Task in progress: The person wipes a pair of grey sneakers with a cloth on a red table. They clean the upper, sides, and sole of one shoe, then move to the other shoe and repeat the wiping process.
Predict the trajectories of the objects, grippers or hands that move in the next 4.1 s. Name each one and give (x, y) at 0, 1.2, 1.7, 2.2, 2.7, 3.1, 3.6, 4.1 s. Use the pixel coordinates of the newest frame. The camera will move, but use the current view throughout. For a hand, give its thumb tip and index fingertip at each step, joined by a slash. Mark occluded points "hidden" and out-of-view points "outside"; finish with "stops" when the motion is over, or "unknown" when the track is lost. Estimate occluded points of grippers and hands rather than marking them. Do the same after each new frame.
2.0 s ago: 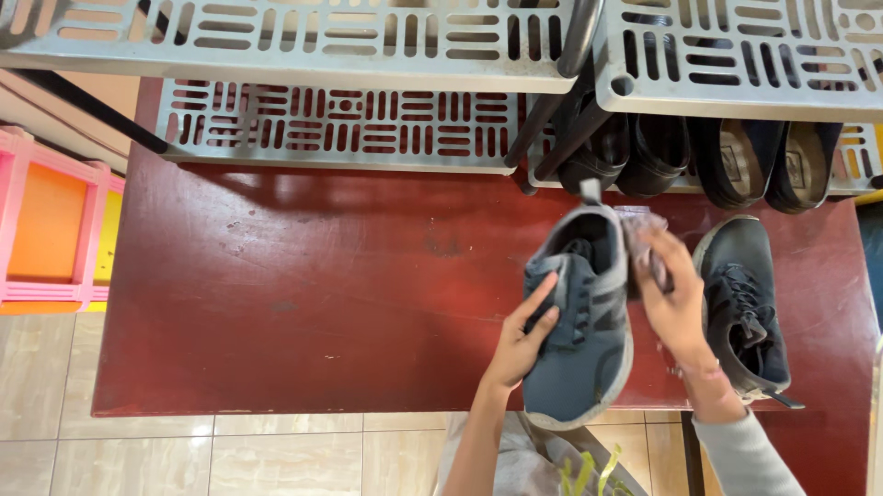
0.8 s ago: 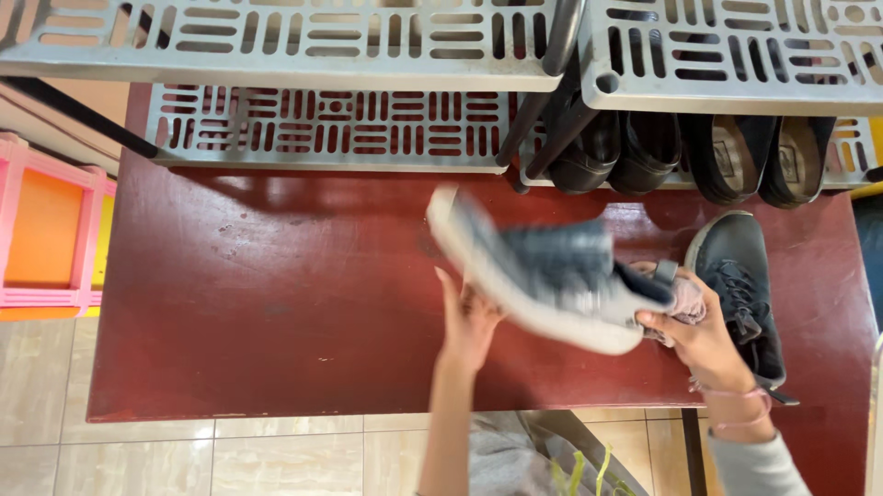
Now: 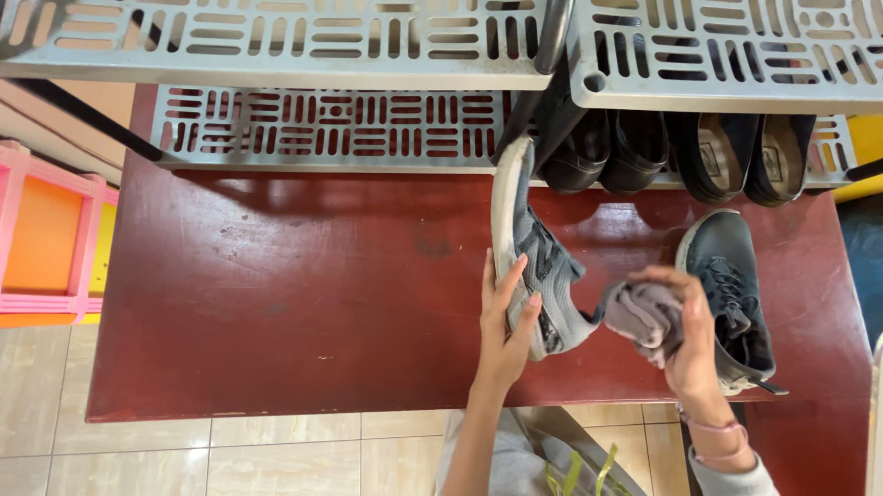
grey sneaker: (538, 262) (551, 284) (532, 291) (523, 286) (546, 289) (560, 280) (567, 305) (568, 315)
mauve cleaning cloth: (643, 316) (580, 229) (551, 265) (526, 315) (588, 225) (584, 273) (596, 314) (660, 283)
left hand: (535, 298)/(523, 258) (541, 323)/(535, 284) (529, 316)/(521, 282) (501, 314)/(512, 273) (533, 316)/(532, 278) (547, 307)/(543, 268) (552, 330)/(549, 290) (550, 339)/(548, 299)
right hand: (692, 302)/(655, 280) (591, 242)/(586, 204) (543, 284)/(536, 263) (524, 336)/(519, 322) (587, 238)/(580, 213) (573, 291)/(578, 272) (601, 351)/(603, 299) (681, 289)/(664, 272)

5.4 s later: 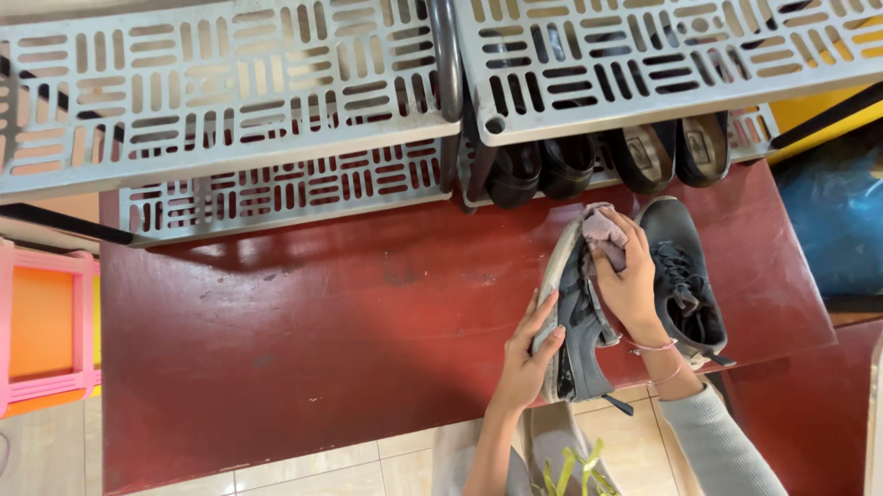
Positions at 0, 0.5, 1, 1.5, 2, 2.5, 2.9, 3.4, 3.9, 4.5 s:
grey sneaker: (577, 310) (547, 300) (546, 305) (527, 300) (512, 308) (511, 318) (508, 311) (530, 320) (504, 306) (539, 322)
mauve cleaning cloth: (604, 234) (563, 289) (573, 219) (540, 260) (525, 294) (519, 302) (512, 309) (544, 250) (523, 300) (577, 244)
left hand: (560, 330)/(554, 292) (542, 323)/(534, 289) (532, 329)/(526, 293) (517, 325)/(509, 287) (507, 328)/(500, 296) (504, 334)/(495, 300) (497, 328)/(488, 297) (517, 334)/(508, 296) (491, 325)/(483, 288) (524, 337)/(519, 298)
right hand: (596, 249)/(602, 212) (563, 314)/(553, 285) (565, 229)/(571, 204) (535, 282)/(527, 251) (530, 317)/(515, 289) (526, 326)/(507, 297) (516, 333)/(500, 307) (532, 257)/(539, 233) (523, 324)/(512, 301) (572, 249)/(576, 226)

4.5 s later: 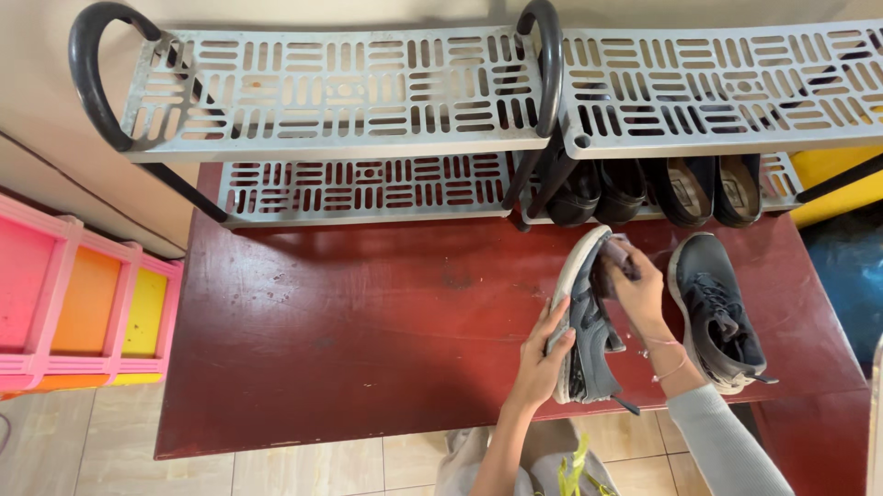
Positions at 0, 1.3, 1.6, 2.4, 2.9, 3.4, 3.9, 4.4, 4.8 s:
grey sneaker: (585, 320) (566, 315) (557, 310) (565, 309) (585, 309) (575, 311) (552, 314) (565, 307) (569, 307)
mauve cleaning cloth: (613, 260) (587, 259) (567, 287) (571, 274) (605, 246) (580, 276) (559, 277) (577, 263) (589, 252)
left hand: (570, 332)/(565, 297) (550, 327)/(546, 297) (545, 324)/(539, 295) (552, 323)/(544, 293) (573, 323)/(565, 293) (563, 321)/(556, 293) (545, 323)/(536, 294) (557, 316)/(548, 286) (559, 315)/(553, 286)
right hand: (608, 264)/(612, 245) (578, 273)/(578, 247) (567, 304)/(557, 282) (573, 293)/(563, 271) (594, 260)/(594, 238) (580, 295)/(570, 274) (559, 293)/(548, 273) (571, 273)/(566, 250) (581, 264)/(580, 241)

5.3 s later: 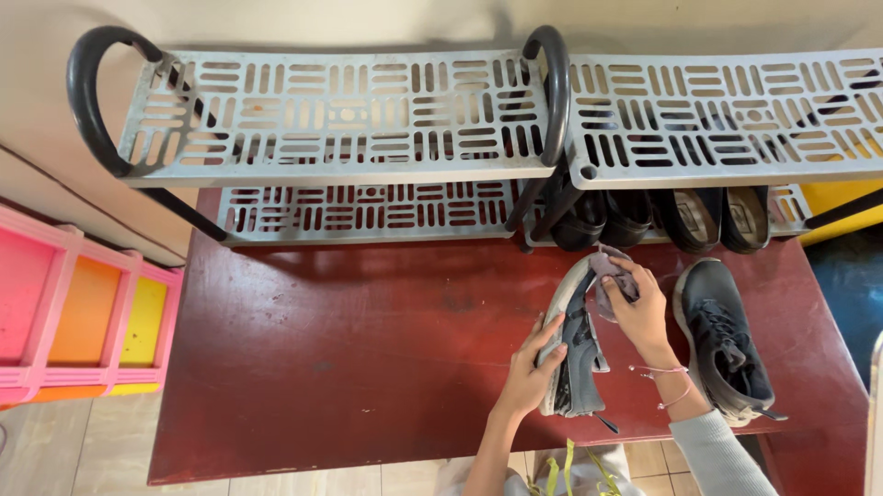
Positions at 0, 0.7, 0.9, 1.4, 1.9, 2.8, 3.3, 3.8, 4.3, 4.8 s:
grey sneaker: (575, 338) (568, 332) (557, 333) (569, 343) (562, 333) (557, 328) (562, 336) (539, 333) (528, 327) (546, 326)
mauve cleaning cloth: (613, 278) (587, 289) (570, 328) (607, 263) (574, 306) (570, 326) (580, 293) (552, 312) (573, 295) (596, 336)
left hand: (564, 348)/(563, 315) (558, 343)/(555, 313) (546, 344)/(543, 316) (558, 357)/(556, 325) (550, 343)/(546, 315) (547, 339)/(545, 312) (540, 346)/(539, 320) (510, 333)/(507, 311) (532, 340)/(508, 307) (520, 332)/(523, 306)
right hand: (607, 279)/(614, 260) (582, 305)/(582, 281) (576, 344)/(560, 321) (600, 275)/(605, 254) (575, 322)/(571, 297) (575, 322)/(567, 308) (581, 298)/(585, 286) (549, 328)/(551, 305) (574, 301)/(576, 282) (588, 331)/(588, 313)

